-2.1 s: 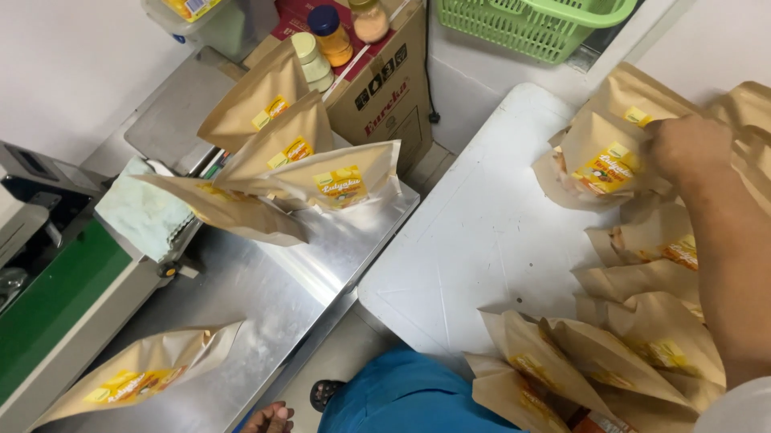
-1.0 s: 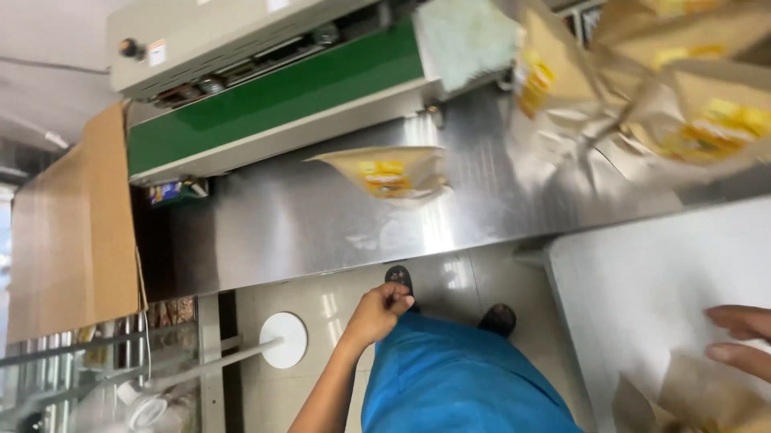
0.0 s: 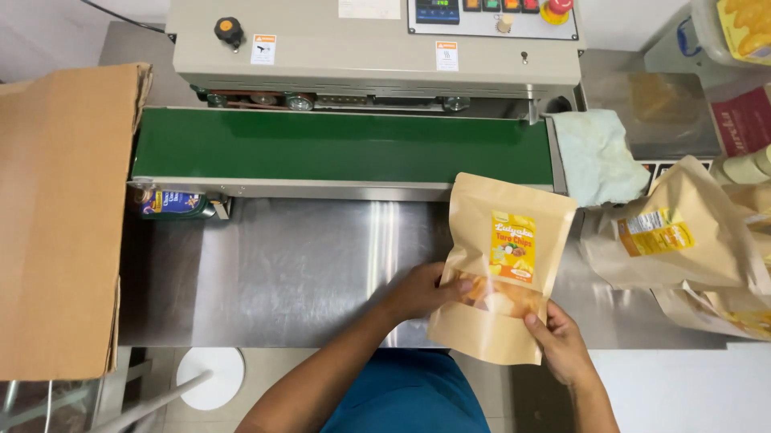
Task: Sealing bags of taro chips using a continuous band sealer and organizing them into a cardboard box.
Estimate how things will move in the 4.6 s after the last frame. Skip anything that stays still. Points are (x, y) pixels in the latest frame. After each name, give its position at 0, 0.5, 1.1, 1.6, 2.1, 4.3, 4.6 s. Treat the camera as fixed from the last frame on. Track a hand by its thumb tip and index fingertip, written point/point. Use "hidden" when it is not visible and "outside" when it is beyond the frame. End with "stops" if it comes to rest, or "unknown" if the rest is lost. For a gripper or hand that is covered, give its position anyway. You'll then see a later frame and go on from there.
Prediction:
kraft pouch of taro chips: (501, 267) (562, 259) (573, 203) (519, 170) (488, 142) (430, 136) (430, 136)
kraft pouch of taro chips: (669, 232) (669, 232) (669, 232) (669, 232) (669, 232) hidden (591, 293)
left hand: (471, 284)/(465, 288) (514, 289)/(506, 270) (513, 224)/(504, 202) (481, 192)/(477, 178) (466, 196)/(465, 176) (504, 330)/(516, 259) (513, 343)/(561, 296)
right hand: (527, 316)/(522, 298) (563, 313)/(551, 278) (575, 237)/(572, 212) (543, 209)/(547, 188) (532, 210)/(533, 182) unknown

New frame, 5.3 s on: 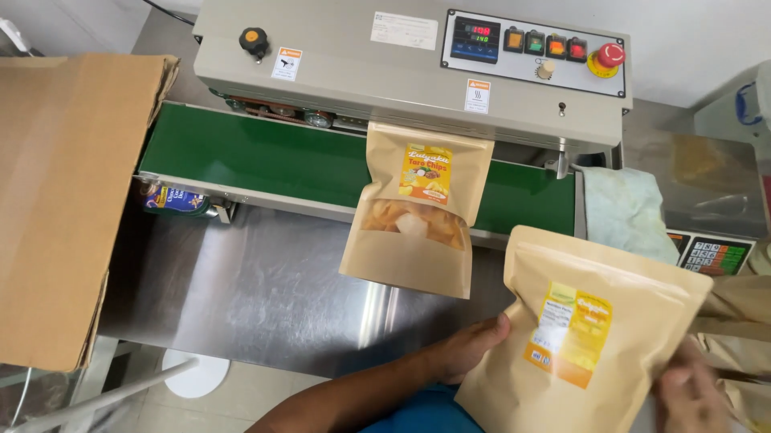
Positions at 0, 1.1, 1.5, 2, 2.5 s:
kraft pouch of taro chips: (581, 343) (559, 262) (543, 240) (525, 231) (508, 228)
left hand: (505, 315)/(530, 331) (514, 283)/(515, 254) (499, 250)/(491, 222) (488, 251)/(476, 217) (476, 262)/(460, 242)
right hand: (679, 369)/(668, 332) (598, 301)/(576, 274) (586, 271)/(570, 243) (564, 264)/(552, 240) (539, 259)/(534, 243)

